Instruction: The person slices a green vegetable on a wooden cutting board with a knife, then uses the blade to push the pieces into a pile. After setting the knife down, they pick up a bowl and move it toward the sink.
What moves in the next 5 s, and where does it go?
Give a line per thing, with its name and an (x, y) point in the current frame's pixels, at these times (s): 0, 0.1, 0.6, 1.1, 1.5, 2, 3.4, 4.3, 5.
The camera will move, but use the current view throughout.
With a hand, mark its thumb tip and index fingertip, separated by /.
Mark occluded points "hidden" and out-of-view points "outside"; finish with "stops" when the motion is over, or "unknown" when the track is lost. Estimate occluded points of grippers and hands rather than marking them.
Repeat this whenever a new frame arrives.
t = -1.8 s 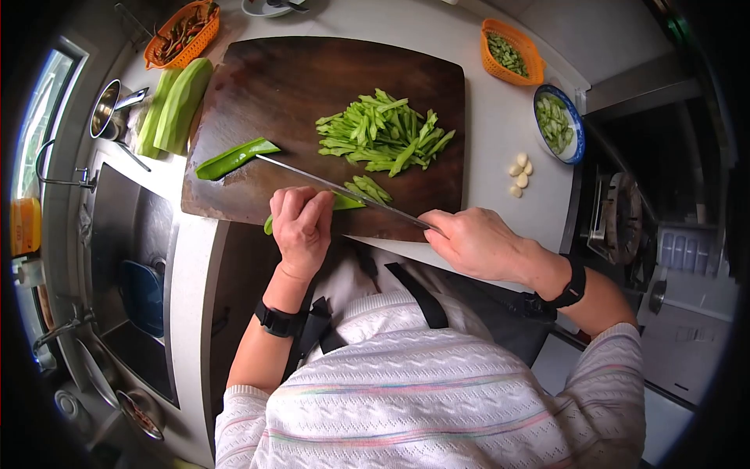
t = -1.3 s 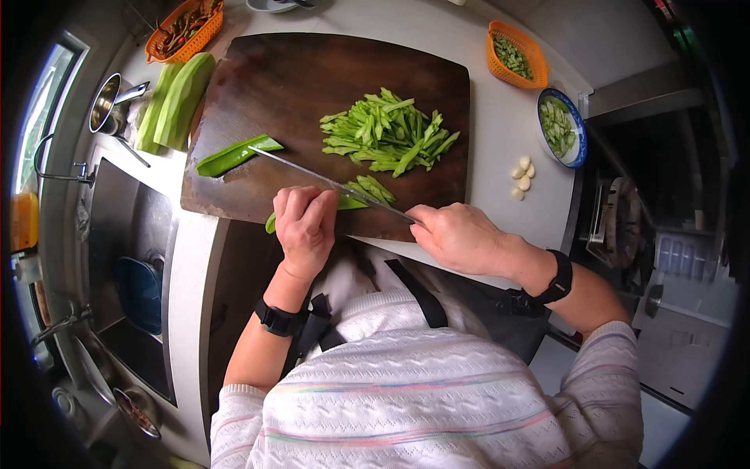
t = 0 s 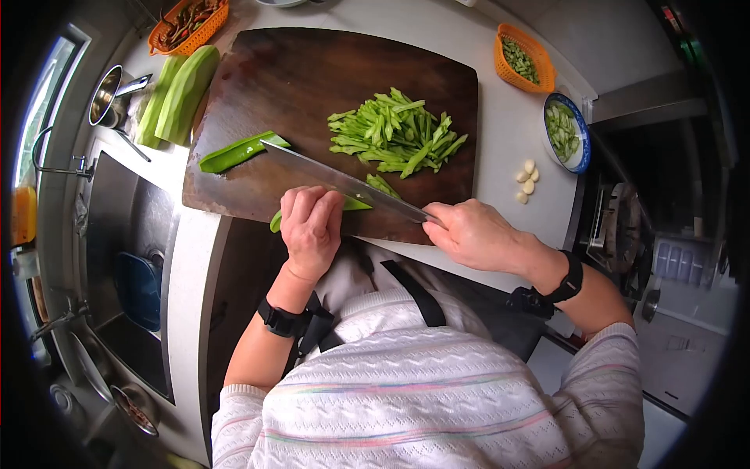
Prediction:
steel kitchen knife: (357, 188) (368, 194) (353, 190) (346, 188) (349, 184) (356, 194) (348, 195) (326, 185) (337, 187)
right hand: (427, 228)/(432, 227) (436, 232)/(440, 230) (425, 228)/(429, 225) (415, 231)/(424, 231) (416, 225)/(418, 208) (433, 235)/(440, 226) (430, 233)/(435, 227) (399, 221)/(410, 213) (404, 222)/(417, 215)

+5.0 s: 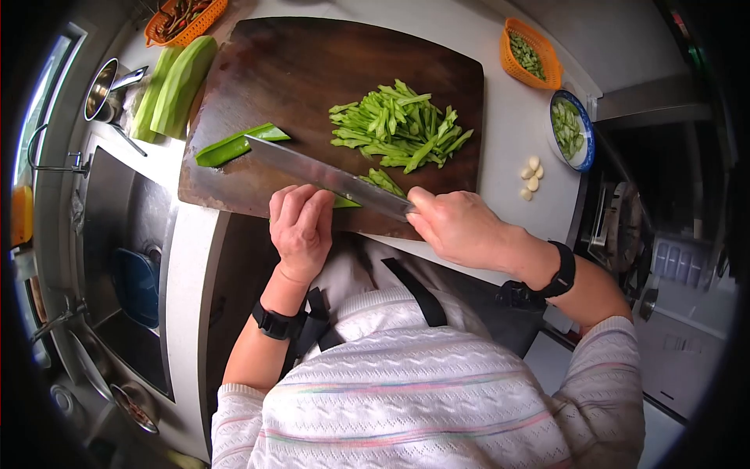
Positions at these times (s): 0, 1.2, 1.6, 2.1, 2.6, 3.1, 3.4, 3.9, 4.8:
steel kitchen knife: (340, 182) (345, 189) (332, 181) (320, 183) (331, 189) (342, 193) (325, 184) (310, 181) (359, 195)
right hand: (410, 219)/(423, 212) (424, 229)/(435, 224) (403, 220)/(416, 214) (398, 222)/(410, 215) (406, 224)/(416, 219) (422, 229)/(433, 223) (397, 218)/(410, 209) (386, 216)/(397, 210) (428, 226)/(441, 220)

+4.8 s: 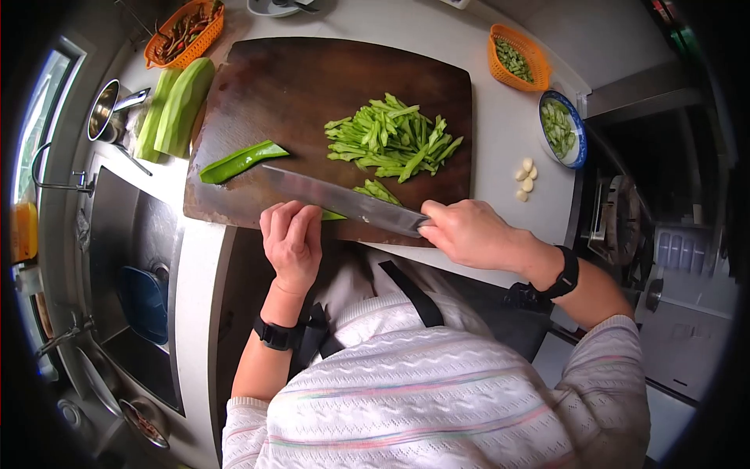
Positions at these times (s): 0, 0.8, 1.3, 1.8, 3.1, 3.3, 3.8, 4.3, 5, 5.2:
steel kitchen knife: (356, 205) (388, 192) (378, 198) (373, 198) (349, 189) (365, 193) (355, 190) (339, 189) (347, 188) (361, 194)
green pepper piece: (321, 215) (343, 211) stops
left hand: (316, 214)/(316, 208) (335, 215)/(339, 204) (340, 206)/(343, 199) (338, 205)/(342, 198) unknown
right hand: (424, 231)/(435, 225) (450, 236)/(460, 233) (444, 240)/(448, 230) (447, 242)/(449, 232) (418, 229)/(427, 222) (431, 231)/(440, 225) (421, 228)/(430, 221) (411, 229)/(421, 220) (412, 226)/(424, 218) (429, 230)/(440, 223)

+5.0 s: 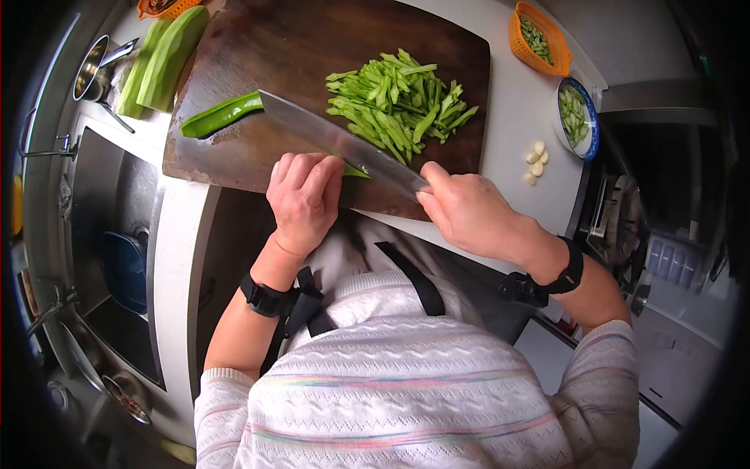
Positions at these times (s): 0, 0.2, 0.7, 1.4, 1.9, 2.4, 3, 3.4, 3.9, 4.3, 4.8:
steel kitchen knife: (349, 149) (365, 157) (342, 147) (355, 156) (358, 154) (346, 151) (348, 151) (331, 148) (348, 153) (330, 146) (344, 151)
green pepper piece: (347, 170) (346, 170) (338, 167) (337, 168) (336, 169) (337, 170) (336, 170) (335, 169) (335, 171) (328, 168) (324, 169)
left hand: (332, 168)/(338, 162) (332, 168)/(337, 162) (328, 170)/(332, 163) (322, 168)/(327, 160) (323, 170)/(328, 162) (323, 168)/(327, 161) (322, 169)/(326, 161) (323, 168)/(326, 163) (323, 168)/(325, 162) (318, 173)/(319, 165) (308, 169)/(308, 162)
right hand: (421, 198)/(435, 191) (439, 205)/(452, 198) (414, 194)/(426, 187) (430, 202)/(444, 196) (431, 200)/(445, 195) (417, 197)/(431, 188) (419, 196)/(433, 191) (409, 194)/(423, 189) (422, 199)/(436, 194) (403, 191)/(415, 180) (422, 196)/(435, 191)

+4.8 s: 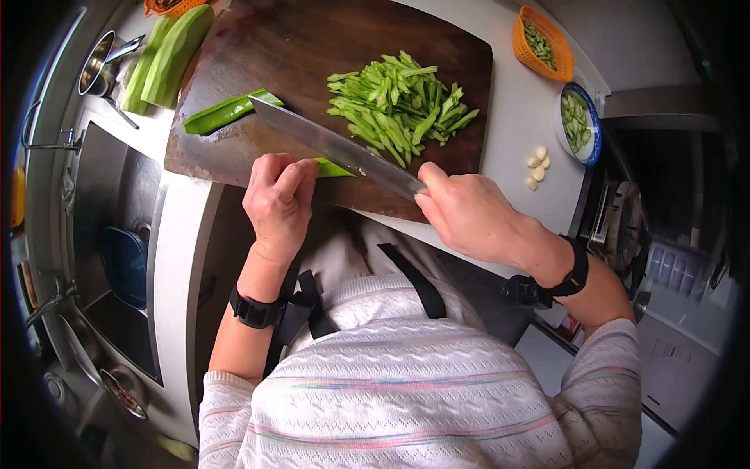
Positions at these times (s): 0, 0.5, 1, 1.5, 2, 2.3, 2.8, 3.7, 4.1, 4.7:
steel kitchen knife: (345, 151) (349, 155) (337, 152) (334, 154) (333, 150) (323, 152) (332, 153) (313, 145) (322, 149) (322, 151)
right hand: (421, 198)/(435, 193) (423, 201)/(438, 194) (410, 197)/(422, 191) (416, 200)/(430, 192) (413, 197)/(423, 190) (403, 196)/(414, 188) (411, 196)/(423, 189) (387, 185)/(400, 175) (397, 190)/(410, 182) (399, 192)/(412, 184)

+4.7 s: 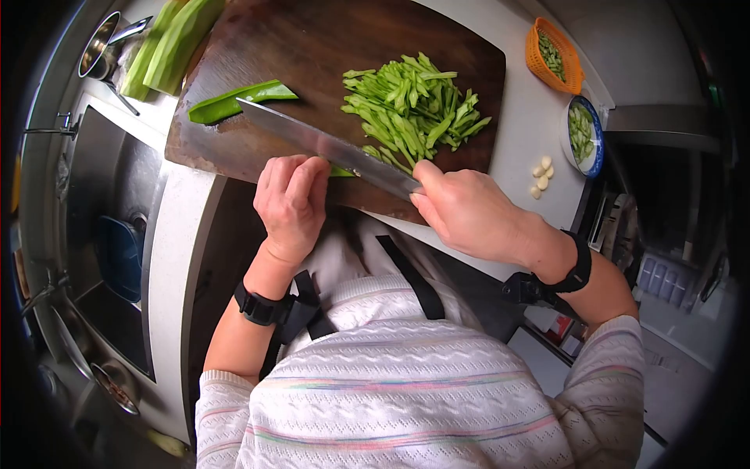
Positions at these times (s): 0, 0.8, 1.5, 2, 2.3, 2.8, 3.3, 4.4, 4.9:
steel kitchen knife: (336, 151) (337, 146) (331, 143) (337, 148) (336, 144) (330, 143) (322, 146) (329, 145) (320, 144)
right hand: (414, 198)/(427, 191) (413, 193)/(426, 184) (406, 194)/(420, 186) (414, 195)/(427, 190) (408, 191)/(424, 183) (400, 189)/(416, 181) stops

